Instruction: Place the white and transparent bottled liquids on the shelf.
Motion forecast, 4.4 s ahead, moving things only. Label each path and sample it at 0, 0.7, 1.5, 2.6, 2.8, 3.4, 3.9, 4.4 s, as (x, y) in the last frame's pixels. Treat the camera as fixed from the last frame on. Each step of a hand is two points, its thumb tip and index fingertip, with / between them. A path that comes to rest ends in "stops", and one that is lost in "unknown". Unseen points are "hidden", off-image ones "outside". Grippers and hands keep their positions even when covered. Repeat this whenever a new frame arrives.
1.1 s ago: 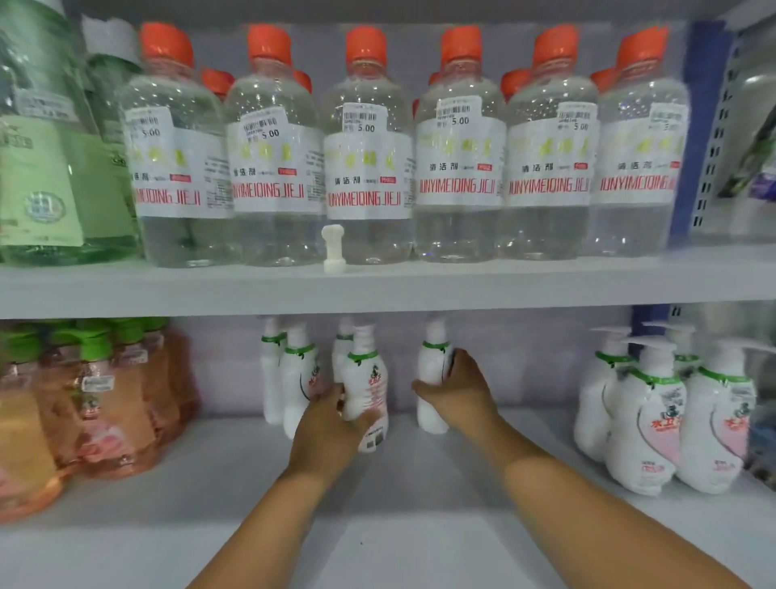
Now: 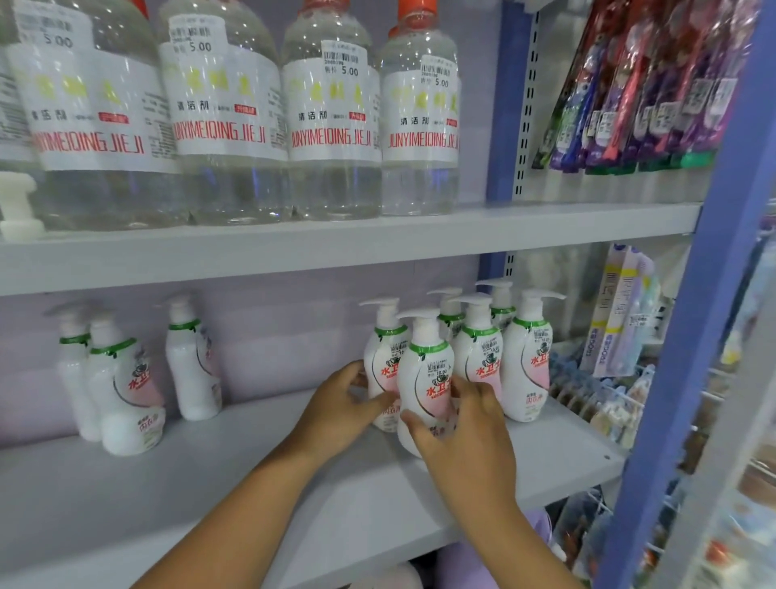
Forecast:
white pump bottle with green collar: (387, 370) (392, 365) (395, 352) stops
white pump bottle with green collar: (125, 392) (125, 392) (124, 388) (334, 369) (330, 376) stops
white pump bottle with green collar: (192, 364) (192, 364) (200, 365) (363, 398) stops
white pump bottle with green collar: (78, 380) (78, 380) (78, 380) (78, 380) (78, 380) (115, 380) (279, 429) (296, 423)
left hand: (394, 393)/(388, 372) (398, 384)/(398, 370) (137, 403)/(118, 381) (335, 403)/(340, 375) (315, 386)/(316, 360) (152, 400)/(127, 400) (282, 475)/(289, 426) (316, 466)/(297, 422)
right hand: (404, 414)/(442, 379) (412, 417)/(447, 388) (166, 397)/(198, 376) (332, 433)/(384, 385) (332, 430)/(384, 385) (400, 302)/(393, 269) (336, 300)/(325, 290) (339, 306)/(334, 302)

